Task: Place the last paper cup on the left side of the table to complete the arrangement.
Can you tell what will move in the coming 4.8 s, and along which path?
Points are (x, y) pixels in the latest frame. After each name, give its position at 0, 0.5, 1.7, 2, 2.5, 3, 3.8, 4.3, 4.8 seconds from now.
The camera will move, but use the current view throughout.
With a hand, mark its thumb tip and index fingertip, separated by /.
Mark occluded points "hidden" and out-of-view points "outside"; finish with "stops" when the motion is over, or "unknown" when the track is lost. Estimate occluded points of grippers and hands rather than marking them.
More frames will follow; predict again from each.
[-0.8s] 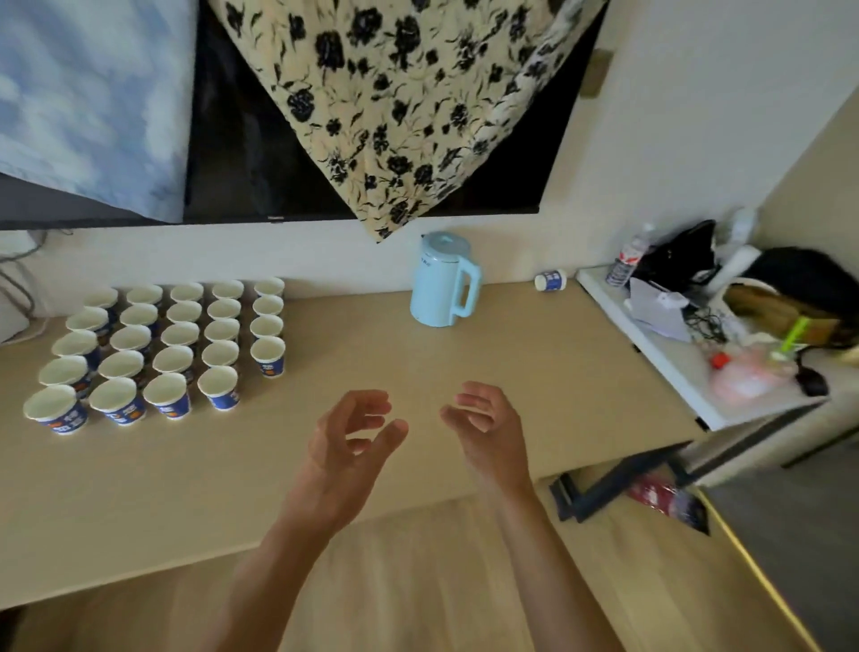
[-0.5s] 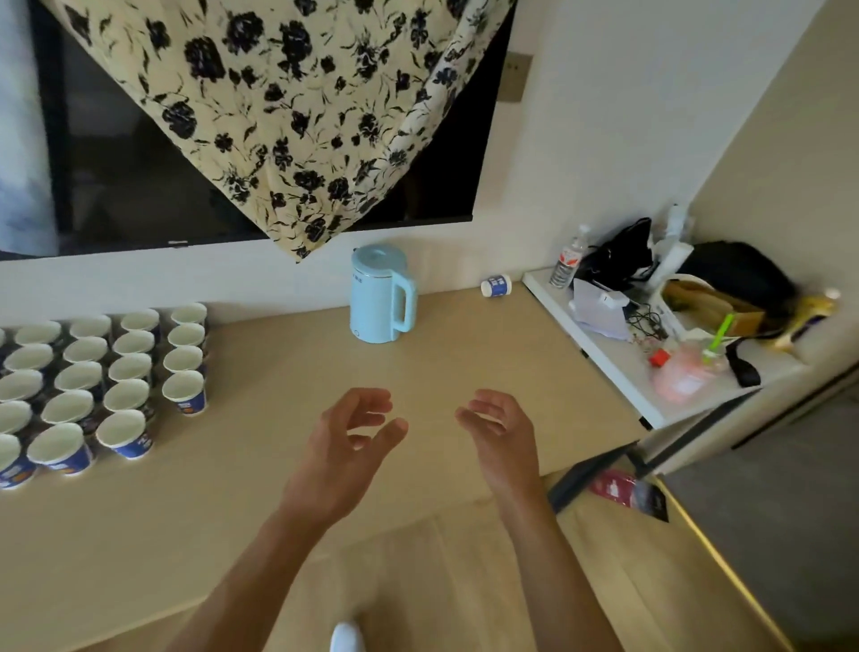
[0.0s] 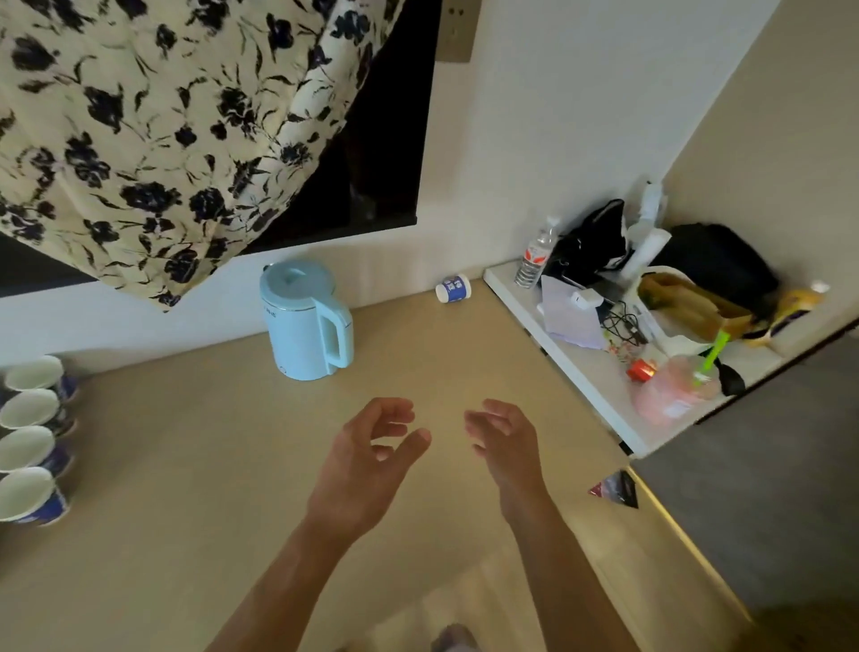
blue and white paper cup: (454, 289) (454, 289) (452, 303) (426, 333) (251, 499) outside outside (29, 560) (34, 544)
left hand: (424, 431)/(416, 411) (447, 328)/(438, 318) (427, 335)/(413, 328) (391, 389)/(370, 385) outside outside outside outside outside
right hand: (465, 416)/(481, 409) (458, 303)/(461, 315) (439, 307)/(458, 298) (410, 349)/(431, 323) (226, 549)/(256, 475) outside outside (8, 591)/(38, 538) (17, 577)/(47, 525)

